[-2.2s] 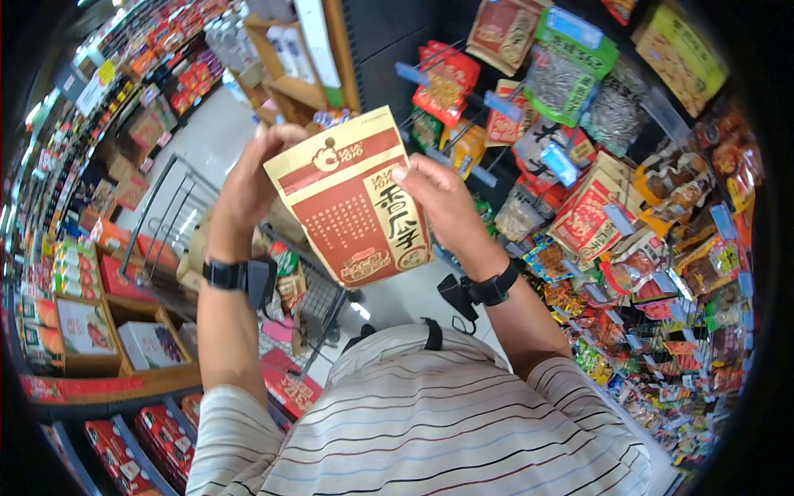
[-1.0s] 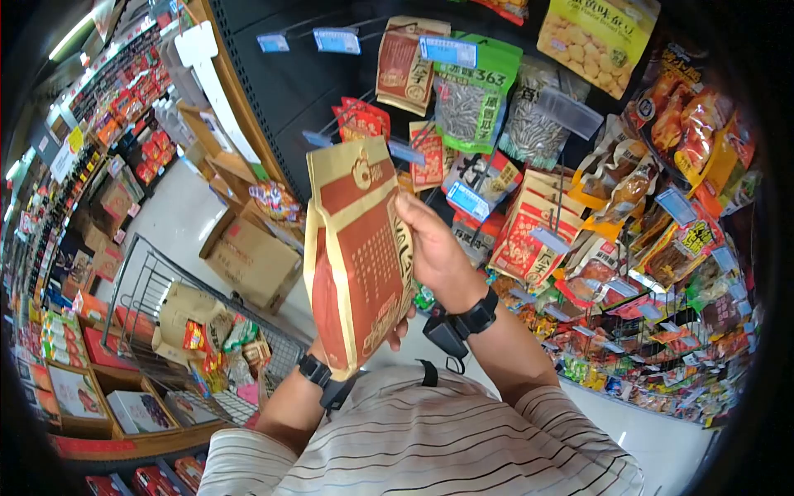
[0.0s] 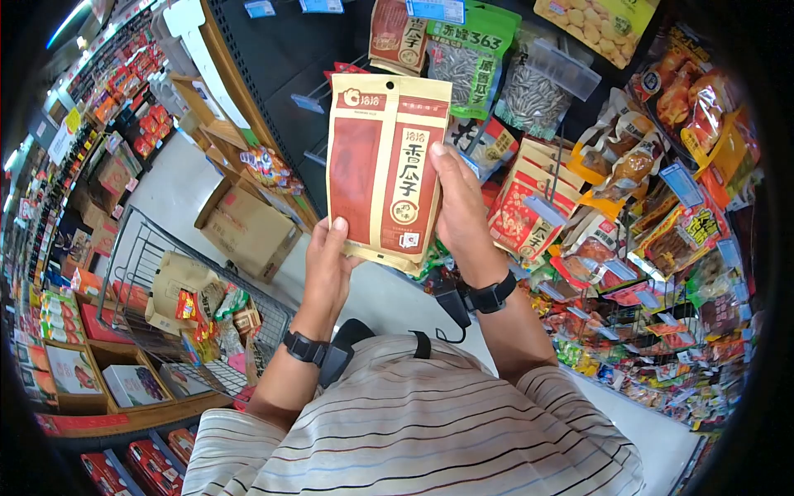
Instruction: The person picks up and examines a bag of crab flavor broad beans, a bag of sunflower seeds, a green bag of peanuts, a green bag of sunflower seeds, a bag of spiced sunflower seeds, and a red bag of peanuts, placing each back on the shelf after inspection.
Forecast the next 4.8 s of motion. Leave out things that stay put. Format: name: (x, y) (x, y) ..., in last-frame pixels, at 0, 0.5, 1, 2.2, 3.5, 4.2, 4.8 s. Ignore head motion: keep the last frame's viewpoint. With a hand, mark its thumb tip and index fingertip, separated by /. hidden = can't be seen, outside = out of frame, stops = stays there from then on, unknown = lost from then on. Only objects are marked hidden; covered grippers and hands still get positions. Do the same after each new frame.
tan and red bag of spiced sunflower seeds: (386, 170) (350, 152) (330, 94) (334, 70) (392, 38) stops
left hand: (340, 218)/(347, 215) (314, 135)/(326, 133) (321, 25)/(326, 24) (323, 9)/(329, 9) outside (286, 121)/(291, 117) (271, 329)/(272, 334)
right hand: (441, 145)/(418, 146) (396, 115)/(379, 118) (371, 54)/(359, 67) (371, 34)/(362, 42) (413, 38)/(421, 34) (341, 110)/(331, 114) (281, 270)/(280, 278)

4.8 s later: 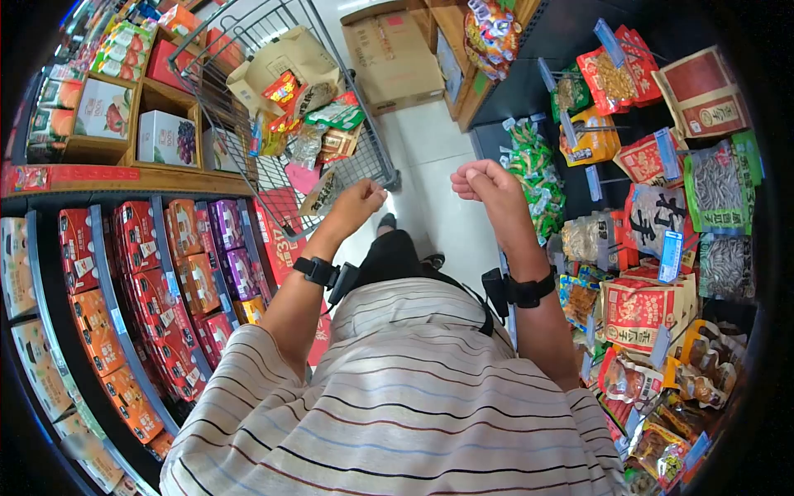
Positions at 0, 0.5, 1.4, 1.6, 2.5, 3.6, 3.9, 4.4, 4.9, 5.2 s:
red bag of peanuts: hidden hidden hidden hidden hidden (285, 92) (363, 105) (525, 142) (544, 198) (564, 151)
left hand: (384, 196)/(378, 199) (322, 177)/(322, 183) (332, 161)/(336, 165) (333, 164)/(338, 164) (325, 159)/(328, 161) (278, 135)/(289, 129) (327, 162)/(340, 154) (450, 141)/(466, 141) (510, 155)/(519, 155) (549, 105)/(552, 117)
right hand: (472, 170)/(460, 173) (339, 133)/(340, 137) (349, 141)/(351, 146) (356, 145)/(354, 148) (338, 138)/(338, 145) (343, 105)/(339, 107) (457, 118)/(449, 103) (569, 223)/(569, 217) (597, 226)/(582, 209) (607, 169)/(593, 166)

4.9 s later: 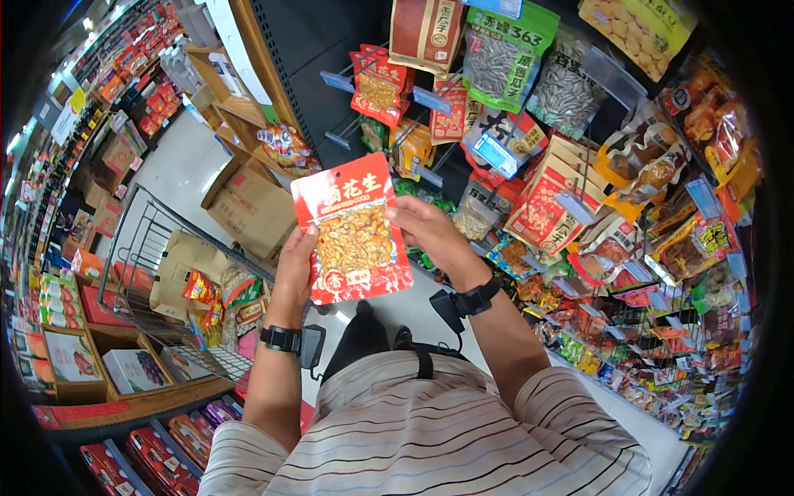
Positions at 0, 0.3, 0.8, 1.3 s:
red bag of peanuts: (352, 231) (353, 187) (353, 133) (349, 117)
left hand: (312, 227)/(325, 220) (322, 170)/(335, 174) (332, 119)/(341, 123) (325, 105)/(336, 106)
right hand: (391, 210)/(383, 210) (384, 167)/(378, 175) (380, 117)/(377, 124) (372, 107)/(371, 110)

